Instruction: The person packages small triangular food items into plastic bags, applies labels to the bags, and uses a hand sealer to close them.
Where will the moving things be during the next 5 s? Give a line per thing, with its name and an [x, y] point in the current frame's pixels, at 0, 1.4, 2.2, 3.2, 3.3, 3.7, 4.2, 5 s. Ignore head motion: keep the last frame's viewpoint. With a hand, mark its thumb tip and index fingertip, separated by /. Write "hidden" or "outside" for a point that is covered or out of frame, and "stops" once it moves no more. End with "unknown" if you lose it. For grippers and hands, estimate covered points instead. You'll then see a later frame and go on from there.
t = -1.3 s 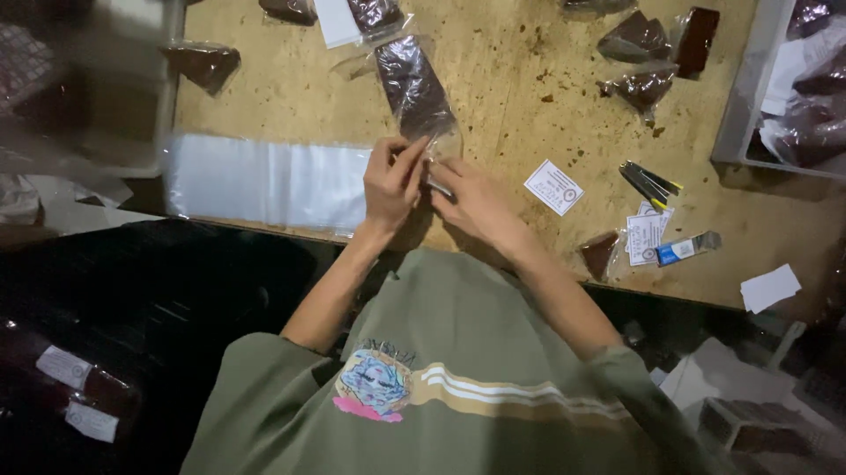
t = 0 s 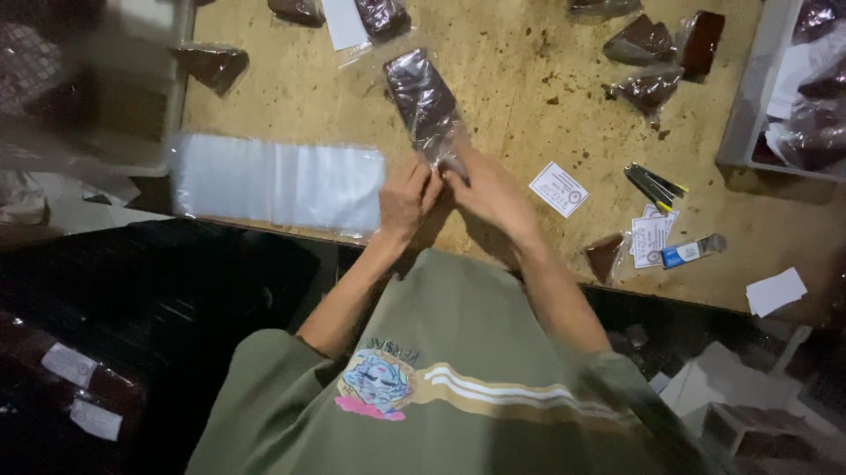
clear plastic bag of brown pieces: [423, 106] [372, 129] [342, 130] [338, 96] [338, 96] [338, 96] [338, 96] [336, 104]
wrapped brown triangular piece: [382, 16] [382, 16] [382, 16] [476, 91] [488, 98] [503, 103] [501, 54] [510, 125]
wrapped brown triangular piece: hidden hidden hidden hidden hidden hidden [451, 75] [480, 150]
wrapped brown triangular piece: [447, 161] [418, 149] [388, 141] hidden hidden hidden hidden hidden
left hand: [433, 169]/[429, 179] [452, 187]/[448, 187] [447, 178]/[438, 174] [470, 73]/[463, 76] [485, 72]/[479, 86] outside [424, 27]/[451, 37] [431, 181]/[407, 137]
right hand: [445, 181]/[450, 136] [442, 153]/[438, 147] [489, 139]/[409, 137] [468, 114]/[493, 79] [475, 109]/[488, 79] [500, 109]/[507, 89] [502, 109]/[492, 73] [497, 163]/[499, 130]

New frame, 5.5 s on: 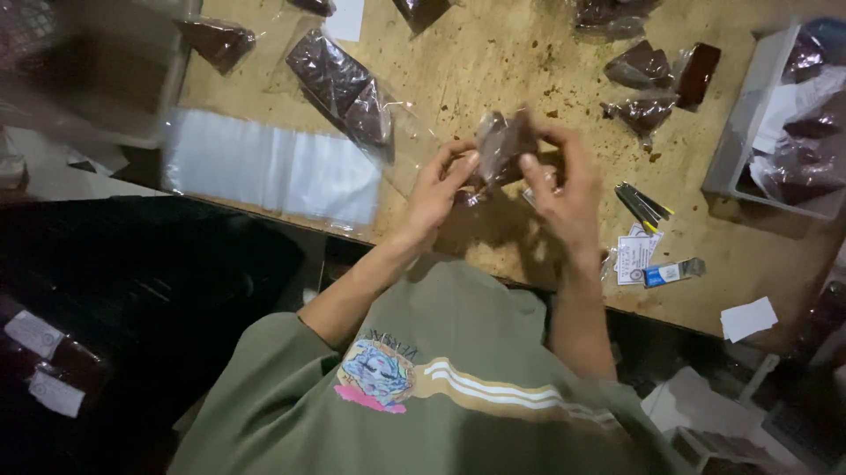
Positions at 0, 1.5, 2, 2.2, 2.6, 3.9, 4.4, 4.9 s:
clear plastic bag of brown pieces: [345, 95] [345, 95] [347, 94] [348, 90] [359, 85] [366, 79] [374, 76] [385, 71]
white printed label: [534, 195] [534, 195] [534, 195] [534, 195] [534, 195] [534, 195] [534, 195] [559, 200]
wrapped brown triangular piece: [490, 153] [443, 168] [411, 138] [412, 135] [405, 145] [388, 121] [391, 116] hidden
left hand: [479, 160]/[478, 143] [432, 167]/[436, 136] [418, 160]/[398, 113] [422, 146]/[395, 106] [419, 155]/[406, 129] [392, 187]/[408, 150] [396, 197]/[405, 144] [452, 148]/[455, 124]
right hand: [525, 156]/[537, 127] [434, 188]/[472, 129] [429, 129]/[424, 125] [428, 138]/[430, 146] [419, 177]/[425, 177] [401, 128]/[404, 95] [419, 163]/[418, 134] [548, 213]/[576, 197]

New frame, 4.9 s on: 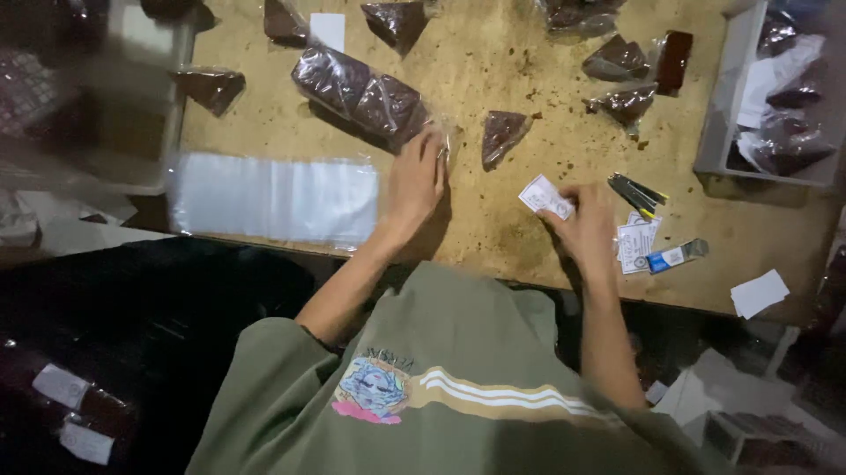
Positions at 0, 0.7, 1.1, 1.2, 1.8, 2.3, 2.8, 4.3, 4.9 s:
clear plastic bag of brown pieces: [365, 98] [364, 119] stops
white printed label: [546, 199] [463, 196] [442, 180] [437, 176] [423, 161] [429, 150] [415, 138] [413, 144] [398, 136]
left hand: [438, 161]/[438, 138] [448, 187]/[443, 182] [465, 200]/[461, 193] [469, 203]/[465, 198] [474, 201]/[473, 196] [454, 174]/[430, 188] [445, 169]/[435, 181] [451, 179]/[432, 169] [449, 179]/[428, 162]
right hand: [539, 212]/[564, 193] [458, 198]/[467, 213] [462, 186]/[461, 199] [462, 190]/[460, 198] [460, 184]/[459, 189] [439, 171]/[445, 184] [437, 153]/[436, 162] [449, 161]/[453, 173] [429, 154]/[430, 168]

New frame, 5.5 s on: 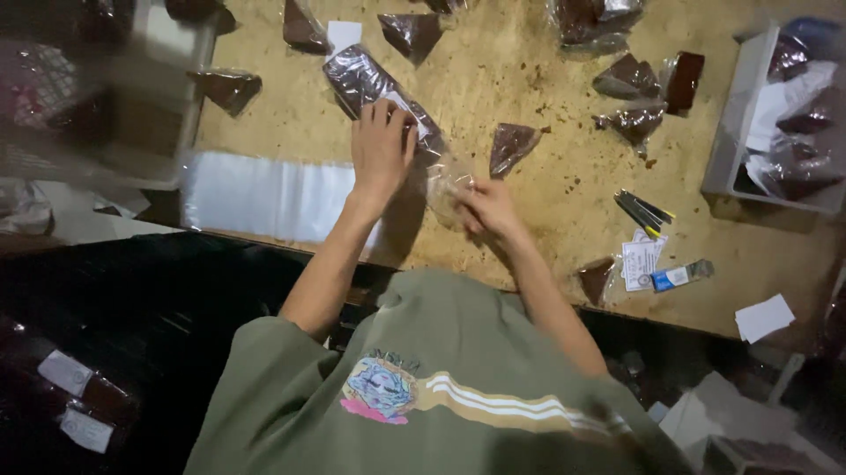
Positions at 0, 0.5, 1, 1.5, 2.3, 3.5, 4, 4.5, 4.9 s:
clear plastic bag of brown pieces: [383, 103] [394, 120] [394, 120] [394, 120] [384, 108] [389, 109] [378, 112] [414, 147] [465, 178]
wrapped brown triangular piece: [512, 145] [512, 129] [558, 110] [498, 131] [501, 210] [450, 163] [429, 160] hidden hidden
wrapped brown triangular piece: [411, 34] [426, 22] [476, 103] [482, 123] [500, 210] [450, 163] [428, 160] hidden hidden
left hand: [411, 126]/[406, 123] [423, 29]/[417, 11] [457, 83]/[481, 71] [485, 147]/[491, 94] [451, 180]/[451, 162] [455, 201]/[453, 205] [458, 209]/[455, 203] [463, 178]/[442, 131] [487, 169]/[490, 141]
right hand: [451, 187]/[453, 207] [482, 132]/[522, 102] [535, 132]/[583, 85] [499, 159]/[515, 104] [487, 222]/[480, 197] [469, 157]/[463, 163] [450, 178]/[445, 153] [471, 172]/[455, 143] [621, 106]/[667, 93]

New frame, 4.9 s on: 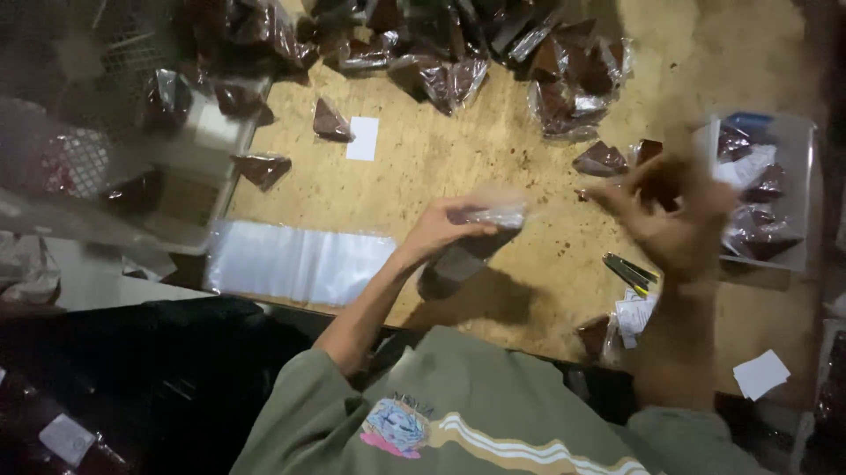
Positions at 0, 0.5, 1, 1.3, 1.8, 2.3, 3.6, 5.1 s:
clear plastic bag of brown pieces: [473, 237] [494, 229] [500, 214] [498, 235] [499, 207] [498, 211] [496, 211] [531, 215]
black and yellow stapler: [629, 274] [629, 274] [629, 274] [629, 274] [629, 274] [629, 274] [629, 274] [639, 209]
left hand: [490, 232]/[491, 208] [503, 238]/[509, 205] [518, 225]/[509, 190] [512, 229]/[512, 200] [513, 218]/[508, 215] [493, 223]/[497, 234] [497, 227]/[496, 209] [539, 198]/[535, 193]
right hand: [597, 179]/[632, 170] [558, 218]/[553, 200] [537, 186]/[545, 206] [498, 192]/[524, 205] [513, 201]/[543, 161] [487, 239]/[499, 210] [504, 215]/[500, 215] [657, 164]/[638, 157]

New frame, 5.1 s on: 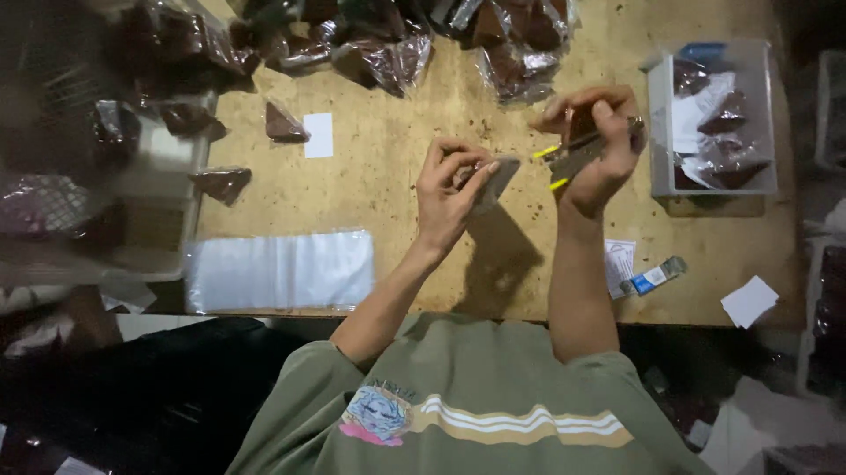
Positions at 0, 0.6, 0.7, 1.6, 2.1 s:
clear plastic bag of brown pieces: [486, 182] [471, 172] [471, 170] [420, 132] [507, 168]
black and yellow stapler: [582, 154] [539, 144] [541, 143] [556, 172] [535, 213]
left hand: [492, 164]/[488, 160] [501, 170]/[490, 149] [502, 169]/[502, 160] [437, 127]/[390, 98] [519, 202]/[502, 120]
right hand: [597, 107]/[578, 104] [587, 113]/[551, 138] [593, 97]/[554, 132] [534, 153]/[540, 171] [514, 229]/[544, 170]

